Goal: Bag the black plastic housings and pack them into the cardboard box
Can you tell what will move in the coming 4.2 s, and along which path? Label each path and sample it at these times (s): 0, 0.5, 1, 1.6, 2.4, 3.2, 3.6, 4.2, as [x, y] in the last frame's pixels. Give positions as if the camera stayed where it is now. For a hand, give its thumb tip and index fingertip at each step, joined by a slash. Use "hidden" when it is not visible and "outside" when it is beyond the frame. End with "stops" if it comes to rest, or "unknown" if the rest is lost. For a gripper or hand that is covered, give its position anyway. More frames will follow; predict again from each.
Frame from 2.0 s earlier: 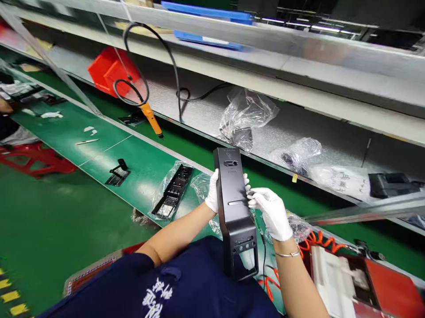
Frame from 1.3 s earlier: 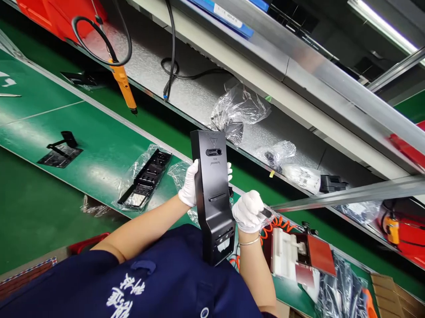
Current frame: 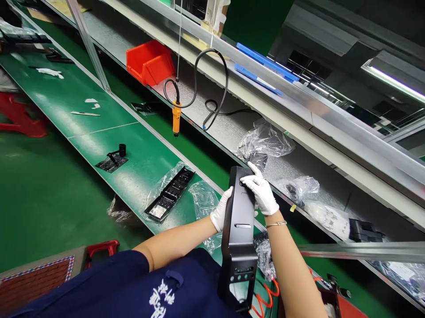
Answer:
right hand: [243, 180]/[240, 182] [244, 181]/[249, 182] [246, 181]/[251, 184] [241, 179]/[248, 184] [242, 178]/[248, 185] [242, 179]/[250, 172] [241, 177]/[247, 168] [248, 174]/[245, 169]

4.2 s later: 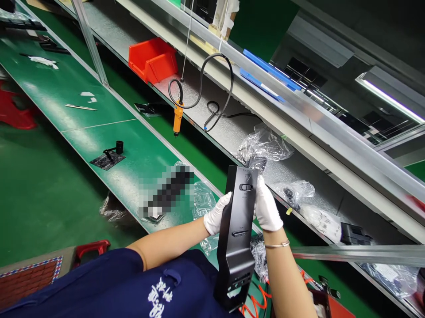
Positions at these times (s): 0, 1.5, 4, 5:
black plastic housing: [237, 237] outside outside outside
left hand: [232, 192]/[246, 199] outside outside outside
right hand: [251, 177]/[246, 172] outside outside unknown

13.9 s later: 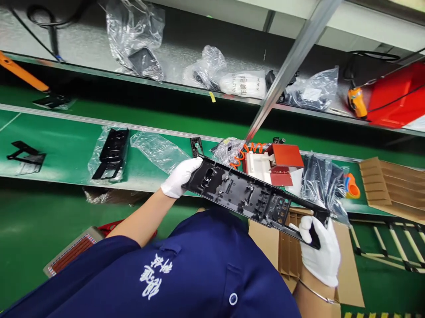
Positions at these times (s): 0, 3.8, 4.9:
black plastic housing: [252, 198] [236, 190] [200, 196]
clear plastic bag: [159, 151] [154, 169] [143, 183]
left hand: [203, 159]/[201, 166] [193, 173]/[190, 173] [179, 192]/[183, 194]

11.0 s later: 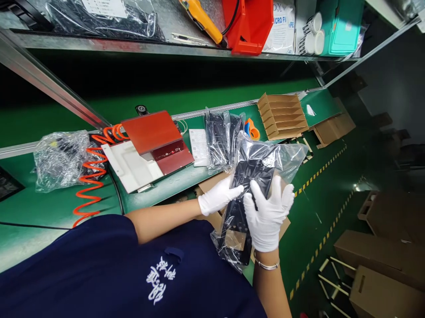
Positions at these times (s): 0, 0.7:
black plastic housing: [246, 210] [240, 194]
clear plastic bag: [252, 200] [245, 191]
left hand: [248, 188]/[253, 176] [240, 173]/[240, 177]
right hand: [246, 195]/[251, 183] [254, 216]/[258, 205]

